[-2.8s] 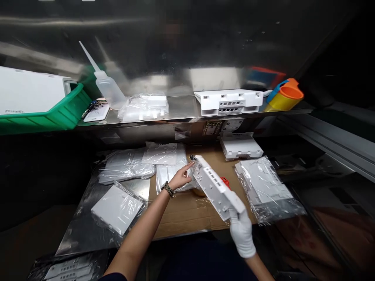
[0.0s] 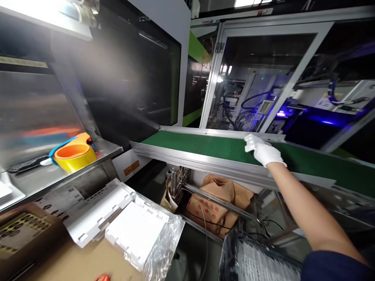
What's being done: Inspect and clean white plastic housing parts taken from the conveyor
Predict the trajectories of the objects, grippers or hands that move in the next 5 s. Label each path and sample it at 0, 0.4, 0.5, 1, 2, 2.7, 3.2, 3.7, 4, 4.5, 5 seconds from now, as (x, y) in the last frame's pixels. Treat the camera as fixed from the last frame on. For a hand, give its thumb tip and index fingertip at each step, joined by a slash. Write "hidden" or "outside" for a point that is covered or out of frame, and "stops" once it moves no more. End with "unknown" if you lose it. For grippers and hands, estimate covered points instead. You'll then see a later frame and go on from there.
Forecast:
white plastic housing: hidden (183, 164) (135, 206) hidden hidden hidden hidden hidden hidden hidden hidden

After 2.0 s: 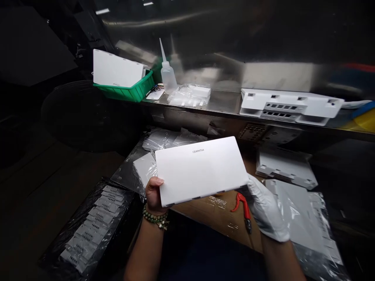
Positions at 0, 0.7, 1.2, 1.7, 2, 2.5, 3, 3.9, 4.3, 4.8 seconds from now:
white plastic housing: (201, 169) (206, 180) (213, 183) (191, 188) (170, 178) (170, 175) (172, 176) (185, 171) stops
small thin cleaning swab: hidden hidden hidden hidden hidden (222, 163) (220, 157) (195, 167) (194, 168) (179, 183)
left hand: (161, 178)/(170, 157) (180, 178)/(180, 173) (182, 183)/(188, 182) (169, 185)/(180, 179) (157, 185)/(161, 173) (157, 183)/(160, 174) (159, 181)/(162, 173) (169, 181)/(170, 170) (169, 184)/(170, 172) (170, 185)/(174, 174)
right hand: (248, 179)/(238, 171) (241, 186)/(239, 175) (241, 188)/(241, 182) (221, 184)/(217, 179) (215, 183)/(214, 184) (222, 166)/(222, 166) (221, 158)/(220, 159) (192, 172)/(191, 172) (192, 173)/(191, 173) (185, 181)/(182, 179)

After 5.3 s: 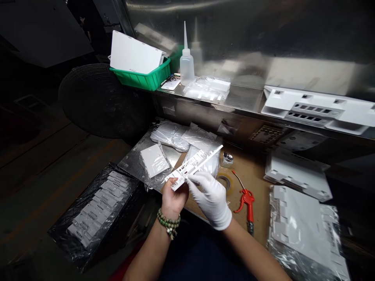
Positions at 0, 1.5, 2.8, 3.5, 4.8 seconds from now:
white plastic housing: (195, 165) (185, 162) (174, 165) (177, 176) (188, 190)
small thin cleaning swab: (187, 177) (169, 196) (222, 168) (224, 168) (197, 166)
left hand: (181, 178)/(184, 169) (173, 163)/(179, 154) (145, 167)/(153, 149) (153, 179)/(163, 155) (196, 188)/(192, 168)
right hand: (195, 177)/(191, 174) (179, 201)/(175, 196) (231, 170)/(228, 167) (226, 170)/(221, 170) (199, 171)/(198, 167)

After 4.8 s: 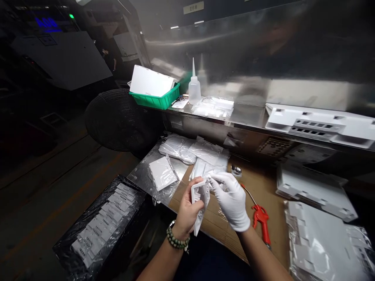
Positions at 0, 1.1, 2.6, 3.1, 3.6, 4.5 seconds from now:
white plastic housing: (200, 203) (193, 188) (262, 225) (233, 203) (228, 200) (229, 200)
small thin cleaning swab: (208, 179) (235, 197) hidden hidden hidden hidden
left hand: (207, 201)/(202, 180) (163, 177)/(180, 172) (209, 182)/(208, 179) (215, 182)/(214, 180) (212, 179)/(211, 177) (211, 167)/(214, 164)
right hand: (210, 184)/(209, 179) (237, 199)/(237, 199) (293, 252)/(283, 238) (247, 219)/(247, 217) (238, 215)/(241, 208) (240, 217)/(242, 210)

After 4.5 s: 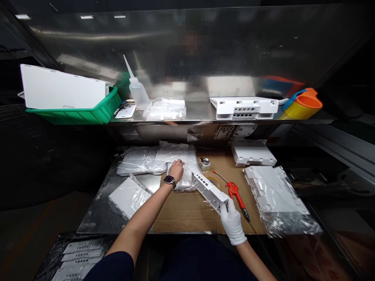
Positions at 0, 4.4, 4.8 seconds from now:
white plastic housing: (209, 192) (276, 188) (276, 188)
clear plastic bag: (184, 175) (287, 203) (287, 203)
left hand: (184, 169)/(185, 164) (279, 209)/(270, 191) (255, 186)/(245, 179)

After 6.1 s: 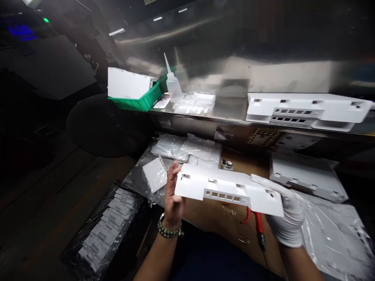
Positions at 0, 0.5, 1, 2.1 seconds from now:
white plastic housing: (227, 191) (214, 179) (210, 185) (215, 193)
left hand: (172, 192)/(177, 166) (178, 204)/(189, 179) (170, 204)/(181, 186) (175, 190)/(182, 191)
right hand: (265, 198)/(266, 185) (264, 195)/(258, 183) (257, 208)/(252, 195) (247, 206)/(247, 198)

